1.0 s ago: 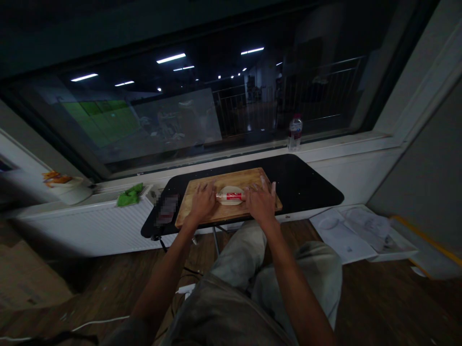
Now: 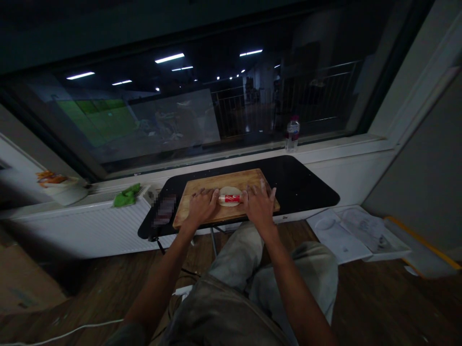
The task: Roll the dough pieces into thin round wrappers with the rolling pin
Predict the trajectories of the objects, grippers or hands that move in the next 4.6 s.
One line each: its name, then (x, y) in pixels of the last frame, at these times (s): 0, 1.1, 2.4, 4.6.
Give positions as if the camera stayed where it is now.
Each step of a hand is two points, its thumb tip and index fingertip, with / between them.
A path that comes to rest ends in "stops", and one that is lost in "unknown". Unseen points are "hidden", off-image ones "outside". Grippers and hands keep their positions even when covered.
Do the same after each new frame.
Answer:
wooden rolling pin with red and white label: (230, 198) (229, 203) (229, 187) (226, 191)
left hand: (217, 195)/(218, 191) (216, 201)/(217, 189) (223, 169)/(220, 168) (232, 173)/(229, 167)
right hand: (246, 192)/(245, 185) (243, 198)/(243, 188) (243, 178)/(248, 176) (226, 207)/(229, 194)

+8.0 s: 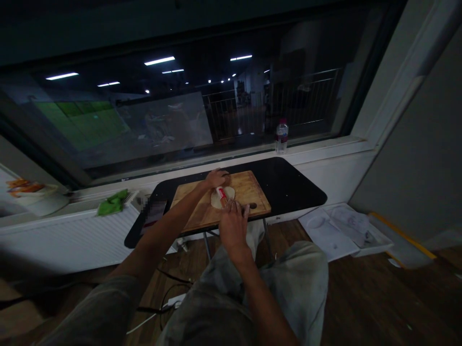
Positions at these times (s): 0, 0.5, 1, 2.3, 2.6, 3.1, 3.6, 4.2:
wooden rolling pin with red and white label: (223, 196) (223, 196) (220, 195) (223, 205) (221, 208) (223, 205) (223, 199) (225, 192)
right hand: (226, 211)/(225, 199) (232, 201)/(230, 197) (240, 191)/(236, 194) (250, 195)/(245, 190) (250, 198)/(245, 191) (249, 196)/(245, 190) (247, 190)/(244, 188) (248, 183)/(245, 178)

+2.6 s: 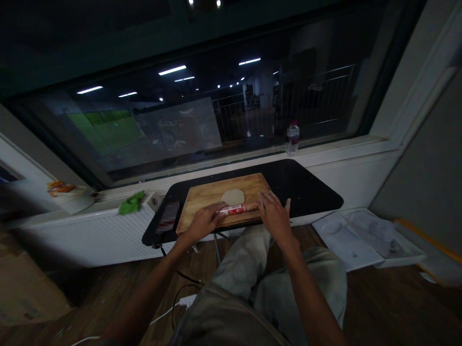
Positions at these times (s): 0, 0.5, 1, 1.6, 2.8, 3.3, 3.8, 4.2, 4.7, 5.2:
wooden rolling pin with red and white label: (232, 210) (233, 206) (233, 201) (235, 194) (235, 192) (233, 196) (235, 196) (240, 196) (243, 194) (239, 199)
left hand: (224, 212)/(227, 205) (223, 203)/(227, 193) (224, 191)/(229, 185) (223, 174)/(224, 174) (233, 179)/(229, 174) (227, 189)/(229, 181) (230, 180)/(229, 171) (243, 183)/(248, 176) (260, 181)/(260, 174) (248, 188)/(249, 180)
right hand: (261, 201)/(256, 194) (259, 198)/(255, 192) (257, 192)/(254, 190) (259, 185)/(256, 180) (247, 190)/(246, 189) (244, 197)/(245, 195) (242, 201)/(242, 195) (242, 199)/(247, 186) (266, 179)/(271, 176) (281, 175)/(271, 170)

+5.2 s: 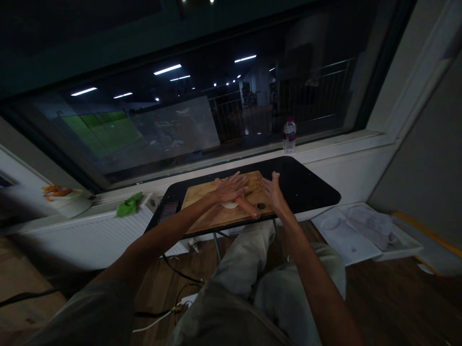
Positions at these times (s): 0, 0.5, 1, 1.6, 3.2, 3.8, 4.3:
wooden rolling pin with red and white label: (238, 198) (239, 198) (241, 194) (237, 203) (236, 204) (233, 204) (228, 206)
left hand: (246, 187)/(247, 178) (248, 183)/(247, 176) (251, 184)/(254, 176) (241, 193)/(246, 185) (247, 200)/(254, 187) (248, 201)/(253, 192) (236, 198)/(244, 194)
right hand: (279, 172)/(268, 168) (282, 171)/(274, 167) (265, 176)/(262, 168) (262, 176)/(257, 170) stops

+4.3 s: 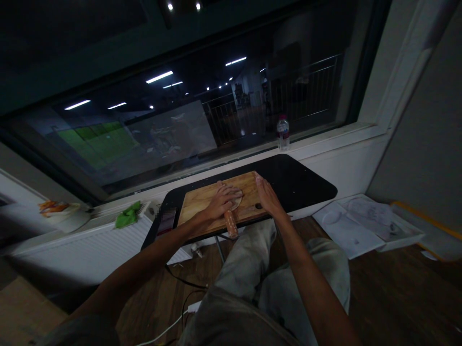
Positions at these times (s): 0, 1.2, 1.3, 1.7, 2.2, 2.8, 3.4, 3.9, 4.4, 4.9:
wooden rolling pin with red and white label: (227, 209) (234, 205) (237, 205) (235, 205) (235, 206) (240, 203) (240, 202) (233, 199) stops
left hand: (234, 200)/(242, 195) (243, 200)/(251, 195) (248, 199)/(252, 194) (246, 201)/(251, 197) (243, 200)/(249, 196) (250, 198)/(252, 196) (246, 194)/(245, 194) (222, 192)/(226, 191) (223, 198)/(222, 196) (227, 200)/(223, 197)
right hand: (258, 178)/(252, 171) (247, 185)/(242, 180) (246, 186)/(242, 181) (249, 184)/(243, 180) (249, 183)/(244, 180) (251, 183)/(246, 180) (240, 200)/(240, 184) (242, 206)/(240, 203) (234, 193)/(234, 187) (236, 197)/(237, 189)

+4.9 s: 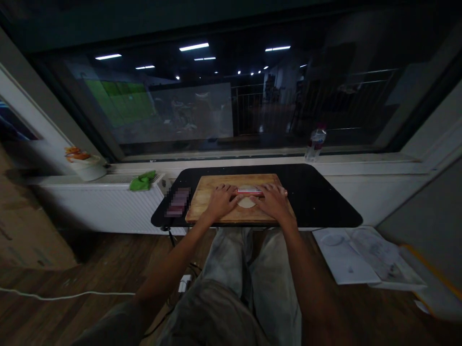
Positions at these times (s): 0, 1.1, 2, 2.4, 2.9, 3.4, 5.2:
left hand: (241, 195)/(237, 191) (240, 195)/(238, 189) (235, 187)/(235, 190) (232, 186)/(231, 191) (233, 187)/(233, 190) (232, 194)/(231, 197) unknown
right hand: (251, 195)/(253, 187) (254, 194)/(259, 186) (256, 189)/(257, 188) (263, 188)/(262, 189) (258, 185)/(259, 179) (261, 192)/(263, 192) (256, 177)/(257, 178)

